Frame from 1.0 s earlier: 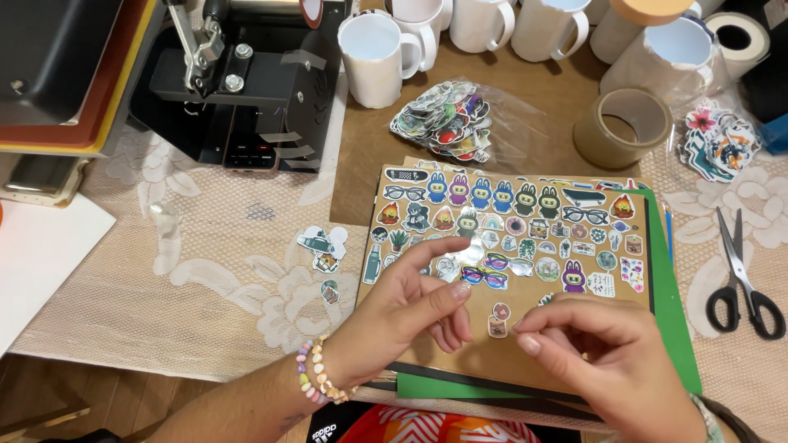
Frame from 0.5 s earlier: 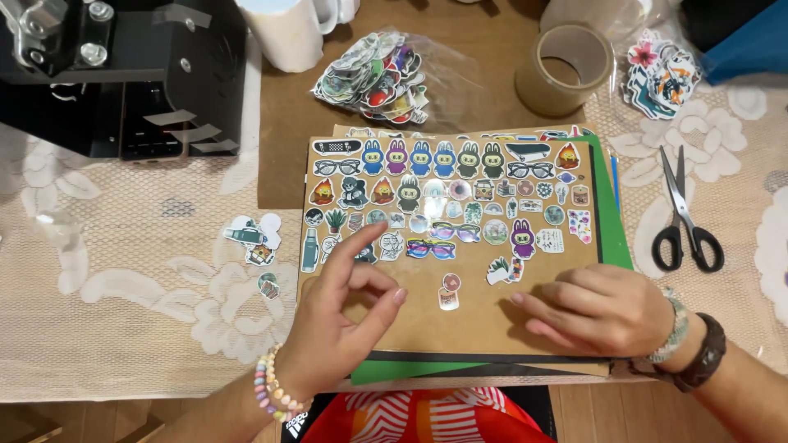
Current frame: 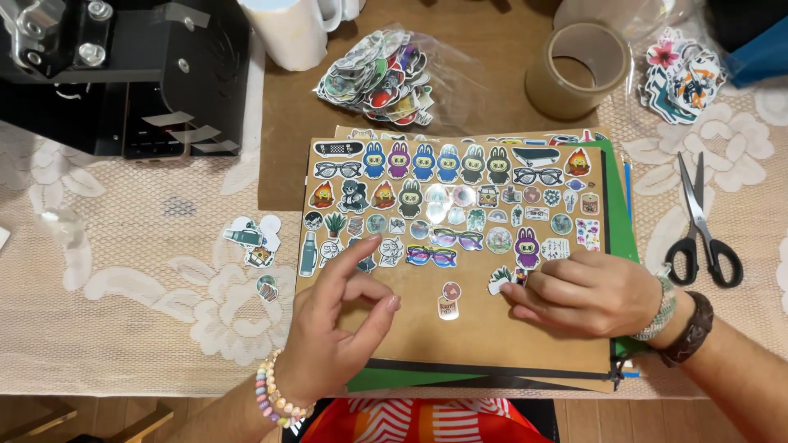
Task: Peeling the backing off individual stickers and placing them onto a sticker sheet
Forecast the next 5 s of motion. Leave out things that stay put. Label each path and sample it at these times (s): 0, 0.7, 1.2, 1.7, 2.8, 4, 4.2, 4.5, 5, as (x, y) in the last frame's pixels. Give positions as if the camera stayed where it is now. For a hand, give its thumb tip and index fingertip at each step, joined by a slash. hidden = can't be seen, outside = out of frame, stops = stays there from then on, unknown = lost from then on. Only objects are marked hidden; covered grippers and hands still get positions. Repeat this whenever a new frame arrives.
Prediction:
small die-cut sticker: (506, 288) (499, 295) (475, 312) (293, 283) (399, 345) (541, 228) (542, 224) (540, 224) (508, 236)
green potted plant sticker: (499, 279) (499, 279) (499, 279) (495, 281) (519, 308) stops
left hand: (393, 298)/(372, 240) (459, 316)/(444, 245) (468, 315)/(451, 233) (282, 290)/(225, 229) (394, 383)/(405, 370) (410, 345)/(405, 331) (409, 347)/(403, 330) (409, 347)/(405, 330) (468, 288)/(453, 201)
right hand: (508, 304)/(513, 293) (504, 311)/(499, 296) (485, 326)/(476, 313) (491, 336)/(494, 293) (412, 383)/(410, 365) (550, 225)/(547, 232) (546, 224)/(550, 237) (544, 223)/(552, 237) (525, 238)/(527, 241)

